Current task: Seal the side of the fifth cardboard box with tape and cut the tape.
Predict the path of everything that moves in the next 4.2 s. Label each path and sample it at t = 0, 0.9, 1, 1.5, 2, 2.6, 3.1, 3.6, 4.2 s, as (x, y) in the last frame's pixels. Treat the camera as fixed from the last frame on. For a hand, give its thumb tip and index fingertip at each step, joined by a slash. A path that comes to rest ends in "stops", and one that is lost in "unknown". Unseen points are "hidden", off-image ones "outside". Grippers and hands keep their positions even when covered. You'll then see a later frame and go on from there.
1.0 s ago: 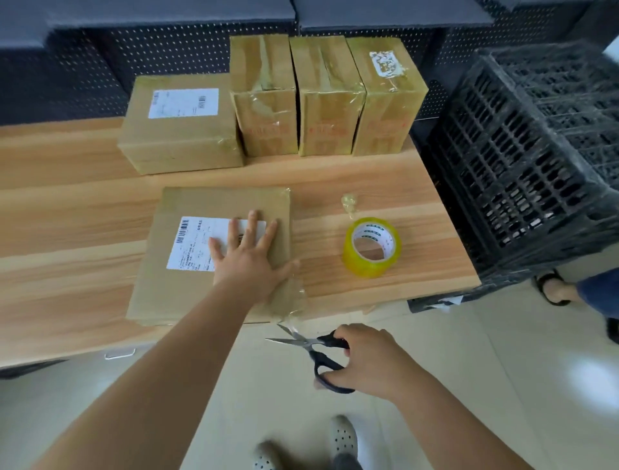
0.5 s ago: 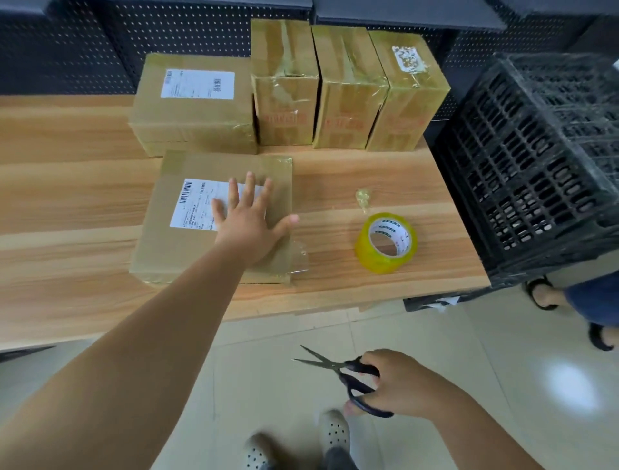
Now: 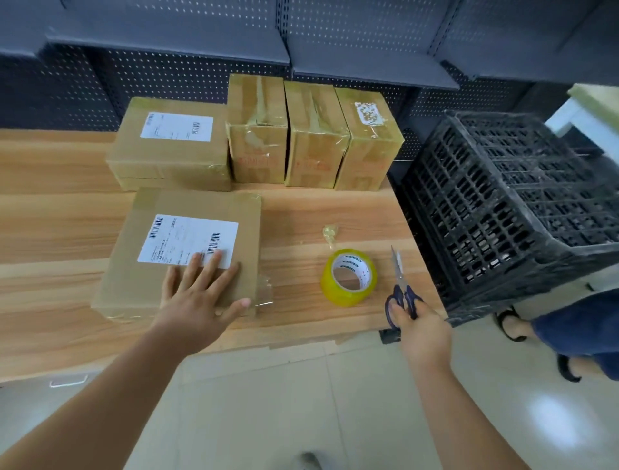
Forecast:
flat cardboard box with white shipping label and red sticker: (184, 254) (184, 251) (185, 251) (186, 251) (187, 252) (185, 253) (190, 248) (169, 216) (156, 224)
left hand: (247, 298)/(236, 261) (251, 297)/(236, 257) (252, 297)/(234, 262) (247, 312)/(229, 259) (249, 311)/(232, 254) (252, 308)/(244, 254) (248, 311)/(244, 251) (203, 283)/(158, 220) (153, 235)/(147, 249)
right hand: (395, 304)/(401, 308) (258, 316)/(264, 311) (259, 315)/(263, 314) (259, 311)/(267, 313) (283, 299)/(281, 284) (268, 302)/(272, 277) (263, 297)/(265, 279) (175, 251)/(200, 243) (190, 230)/(180, 236)

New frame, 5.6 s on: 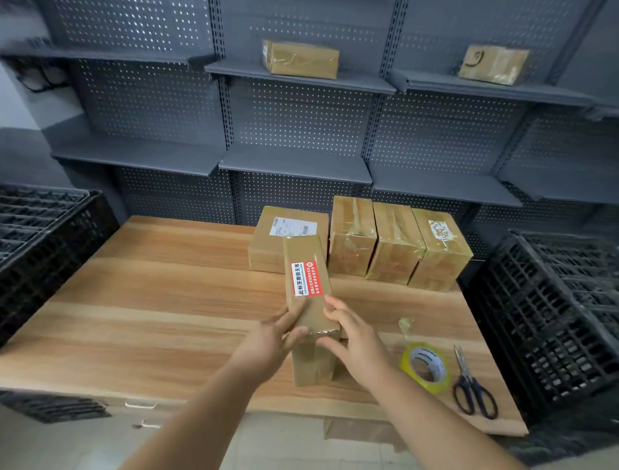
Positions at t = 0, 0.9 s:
left hand: (308, 328)/(304, 293) (332, 340)/(328, 313)
right hand: (315, 340)/(321, 309) (335, 336)/(340, 310)

